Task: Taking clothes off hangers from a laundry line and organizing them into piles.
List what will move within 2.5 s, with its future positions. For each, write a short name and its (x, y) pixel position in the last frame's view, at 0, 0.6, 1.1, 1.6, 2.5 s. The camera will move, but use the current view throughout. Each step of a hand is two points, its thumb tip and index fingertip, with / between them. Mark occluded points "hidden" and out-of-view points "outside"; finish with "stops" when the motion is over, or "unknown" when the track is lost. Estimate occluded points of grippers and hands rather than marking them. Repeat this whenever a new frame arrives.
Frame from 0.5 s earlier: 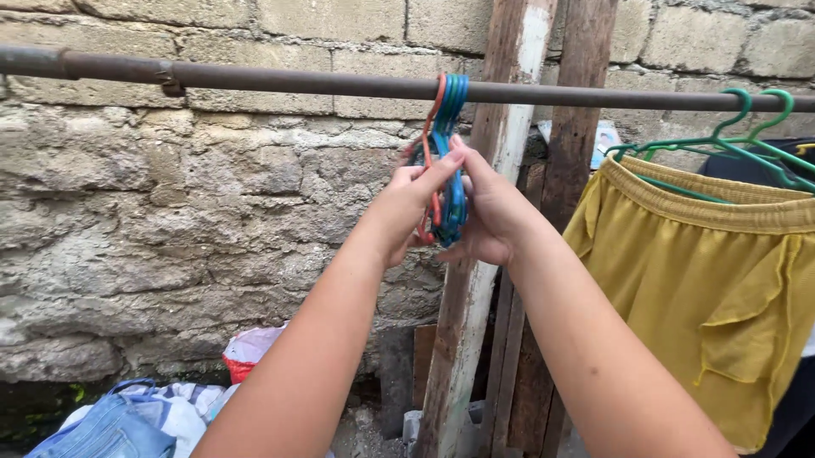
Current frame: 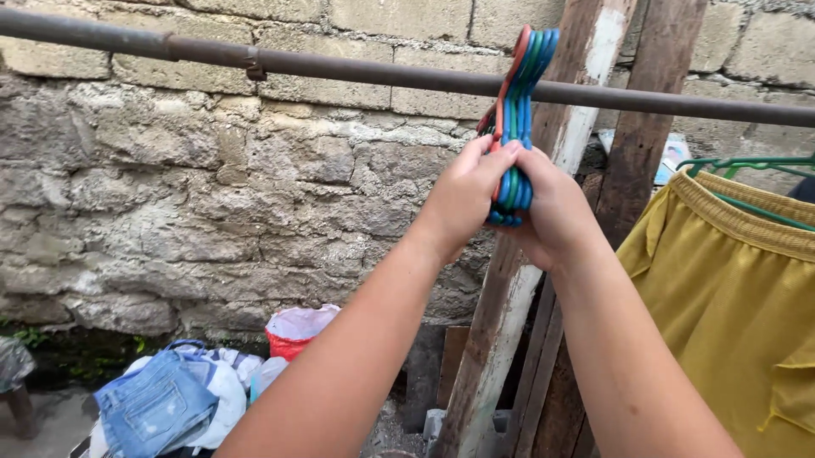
bunch of blue, green and orange hangers: (514, 137) (219, 352) outside outside outside
left hand: (508, 145)/(519, 144) (194, 413)/(209, 373) outside outside outside
right hand: (516, 149)/(496, 152) (212, 397)/(208, 369) outside outside outside

